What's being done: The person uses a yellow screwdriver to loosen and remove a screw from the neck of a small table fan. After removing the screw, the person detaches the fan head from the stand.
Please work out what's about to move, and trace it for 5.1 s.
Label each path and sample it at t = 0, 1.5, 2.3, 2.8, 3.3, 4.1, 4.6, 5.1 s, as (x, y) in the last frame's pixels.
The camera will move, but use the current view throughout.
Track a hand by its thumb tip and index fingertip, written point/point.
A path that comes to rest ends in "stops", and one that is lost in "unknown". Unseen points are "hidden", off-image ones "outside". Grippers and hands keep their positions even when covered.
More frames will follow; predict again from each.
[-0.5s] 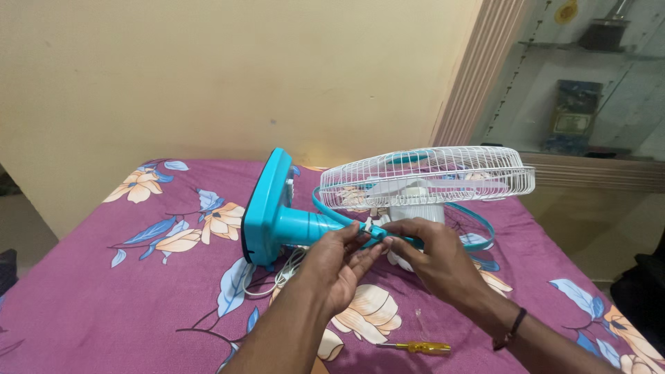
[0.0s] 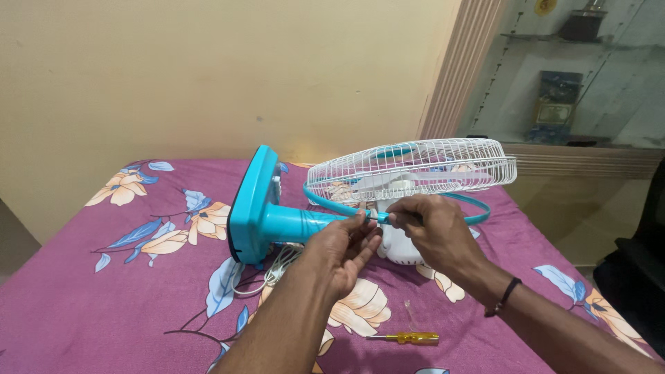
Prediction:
left hand: (359, 212)/(367, 218) (361, 219)/(367, 219) (384, 215)/(391, 220) (388, 214)/(388, 212) (380, 208)/(384, 202) (377, 208)/(379, 216) (378, 215)/(381, 212) (387, 217)/(381, 211)
right hand: (394, 219)/(390, 213) (389, 222)/(383, 226) (399, 217)/(392, 216) (403, 216)/(398, 211) (404, 217)/(401, 215) (406, 222)/(403, 217) stops

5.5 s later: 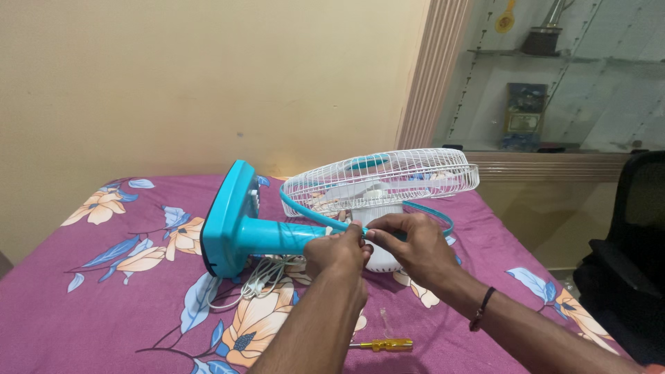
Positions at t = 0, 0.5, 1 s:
left hand: (358, 222)/(358, 236) (353, 226)/(358, 257) (343, 229)/(343, 256)

